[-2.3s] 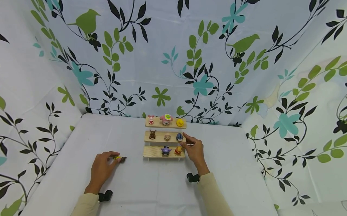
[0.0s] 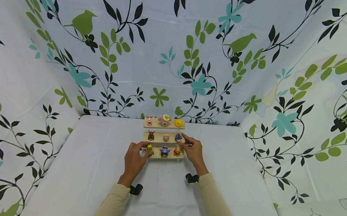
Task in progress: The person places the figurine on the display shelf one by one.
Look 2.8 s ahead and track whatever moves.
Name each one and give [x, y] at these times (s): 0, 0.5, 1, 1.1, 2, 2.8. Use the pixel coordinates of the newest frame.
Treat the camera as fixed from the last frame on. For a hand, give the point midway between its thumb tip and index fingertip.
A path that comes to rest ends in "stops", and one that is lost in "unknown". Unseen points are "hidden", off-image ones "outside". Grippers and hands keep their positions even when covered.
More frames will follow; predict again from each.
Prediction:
left hand: [148, 147] [148, 148] [148, 149] [148, 149] [146, 151] [142, 153]

